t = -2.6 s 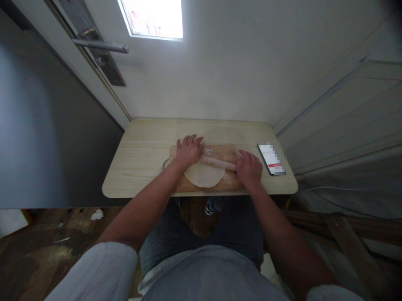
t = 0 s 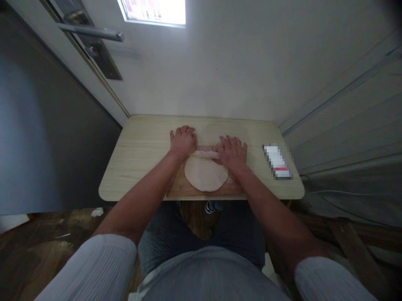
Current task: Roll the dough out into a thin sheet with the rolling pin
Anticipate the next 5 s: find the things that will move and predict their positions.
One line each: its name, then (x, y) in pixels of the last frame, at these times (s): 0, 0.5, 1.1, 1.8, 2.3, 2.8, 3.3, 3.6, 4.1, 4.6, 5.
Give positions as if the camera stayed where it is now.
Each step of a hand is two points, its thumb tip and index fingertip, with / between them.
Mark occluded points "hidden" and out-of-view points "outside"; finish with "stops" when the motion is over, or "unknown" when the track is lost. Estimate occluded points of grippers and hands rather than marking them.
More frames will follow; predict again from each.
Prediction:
wooden rolling pin: (207, 154) (208, 161) (210, 168) (211, 176) (215, 174) (217, 170) (220, 167) (222, 165) (226, 162) (223, 165) (216, 171)
left hand: (194, 135)/(195, 131) (195, 146)/(195, 140) (197, 154)/(197, 146) (201, 157)/(206, 151) (210, 151)/(212, 145) (211, 149)/(213, 142) (213, 144)/(215, 139) (215, 141)/(215, 136) (215, 134)/(213, 134) (213, 141)/(211, 139) (207, 157)/(205, 150)
right hand: (220, 146)/(221, 138) (220, 159)/(221, 152) (221, 180)/(223, 174) (223, 186)/(225, 185) (225, 179)/(230, 168) (228, 172)/(233, 163) (231, 165)/(238, 156) (236, 159)/(241, 151) (241, 150)/(245, 145) (239, 157)/(241, 155) (228, 175)/(232, 167)

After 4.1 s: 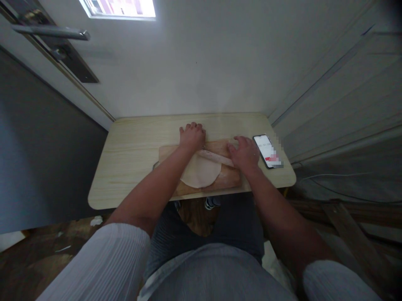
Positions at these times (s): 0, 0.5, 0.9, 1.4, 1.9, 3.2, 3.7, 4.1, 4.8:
wooden rolling pin: (217, 157) (214, 161) (207, 167) (208, 160) (210, 155) (207, 162) (207, 167) (202, 163) (194, 166)
left hand: (203, 130)/(202, 131) (201, 138)/(200, 136) (195, 154)/(194, 148) (197, 145)/(196, 139) (198, 136)/(197, 133) (197, 149)/(196, 145) (193, 165)/(191, 153) (203, 189)/(196, 171) (176, 175)/(178, 172)
right hand: (230, 144)/(234, 139) (228, 151)/(231, 149) (218, 170)/(222, 162) (220, 157)/(224, 151) (223, 146)/(224, 140) (221, 163)/(222, 155) (217, 172)/(219, 165) (220, 168)/(223, 163) (208, 166)/(210, 159)

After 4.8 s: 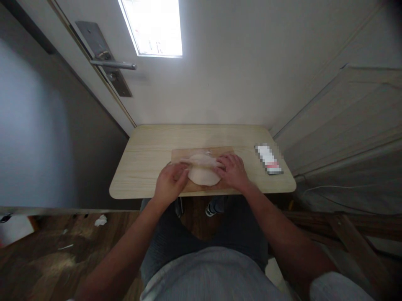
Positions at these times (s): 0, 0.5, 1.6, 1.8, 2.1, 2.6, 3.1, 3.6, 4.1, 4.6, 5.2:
wooden rolling pin: (202, 166) (197, 164) (196, 156) (197, 162) (198, 163) (198, 158) (198, 154) (198, 154) (199, 164) (198, 160) (199, 154)
left hand: (188, 171)/(189, 169) (188, 157)/(187, 152) (185, 147)/(185, 146) (188, 155)/(186, 150) (189, 158)/(187, 154) (188, 149)/(188, 145) (188, 145)/(189, 139) (188, 144)/(189, 139) (191, 158)/(190, 153) (191, 151)/(190, 146) (190, 142)/(190, 138)
right hand: (215, 168)/(216, 162) (207, 159)/(206, 152) (205, 153)/(207, 146) (207, 160)/(210, 152) (207, 160)/(211, 152) (206, 153)/(209, 146) (207, 147)/(208, 141) (206, 147)/(209, 141) (207, 165)/(212, 153) (207, 158)/(210, 151) (206, 147)/(209, 140)

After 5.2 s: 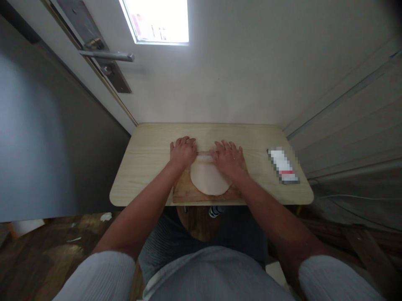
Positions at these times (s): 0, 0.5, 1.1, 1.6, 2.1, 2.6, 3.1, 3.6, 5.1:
wooden rolling pin: (205, 158) (204, 155) (204, 155) (205, 165) (210, 167) (218, 170) (222, 169) (224, 167) (220, 170)
left hand: (195, 146)/(195, 140) (194, 141)/(195, 138) (195, 140)/(195, 138) (196, 157)/(196, 154) (197, 158)/(198, 158) (210, 154)/(211, 147) (214, 149)/(215, 143) (217, 146)/(218, 140) (211, 153)/(211, 148)
right hand: (213, 151)/(216, 143) (212, 144)/(216, 138) (213, 146)/(216, 140) (213, 172)/(216, 159) (220, 177)/(222, 172) (227, 180)/(231, 170) (231, 172)/(236, 163) (236, 166)/(241, 158) (231, 176)/(235, 166)

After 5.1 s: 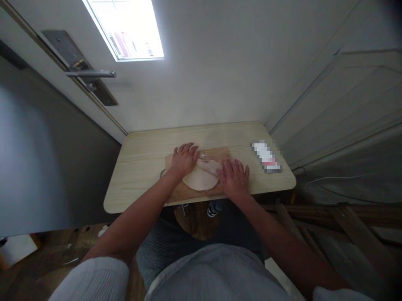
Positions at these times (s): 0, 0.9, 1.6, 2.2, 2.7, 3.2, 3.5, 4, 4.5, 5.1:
wooden rolling pin: (209, 167) (214, 158) (218, 163) (216, 167) (219, 163) (219, 165) (216, 170) (215, 170) (218, 163) (217, 166)
left hand: (198, 153)/(198, 148) (204, 139)/(204, 140) (209, 145)/(206, 147) (208, 152)/(209, 145) (212, 145)/(212, 140) (211, 147)/(211, 142) (208, 155)/(207, 149) (208, 158)/(207, 153) (212, 146)/(211, 141) (210, 150)/(210, 145)
right hand: (218, 172)/(222, 162) (225, 155)/(227, 154) (222, 169)/(226, 165) (226, 169)/(229, 159) (229, 158)/(231, 152) (229, 162)/(231, 155) (227, 174)/(229, 164) (225, 176)/(229, 165) (228, 158)/(231, 150) (227, 165)/(230, 157)

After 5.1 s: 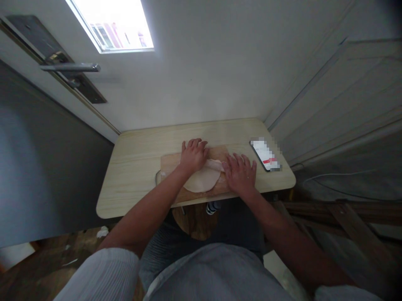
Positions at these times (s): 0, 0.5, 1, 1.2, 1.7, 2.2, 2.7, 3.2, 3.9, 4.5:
wooden rolling pin: (214, 166) (212, 170) (211, 176) (211, 174) (214, 165) (211, 174) (209, 176) (193, 163) (191, 157) (193, 169)
left hand: (207, 149)/(207, 143) (206, 158)/(204, 153) (202, 168)/(201, 155) (203, 166)/(201, 154) (209, 150)/(209, 143) (203, 166)/(202, 153) (202, 178)/(197, 163) (179, 156)/(179, 152) (183, 151)/(183, 142) (186, 163)/(184, 153)
right hand: (225, 164)/(227, 156) (222, 177)/(226, 164) (218, 191)/(225, 175) (218, 188)/(225, 173) (224, 164)/(228, 153) (217, 187)/(225, 170) (220, 187)/(223, 175) (206, 169)/(203, 162) (194, 148)/(199, 139) (199, 162)/(203, 152)

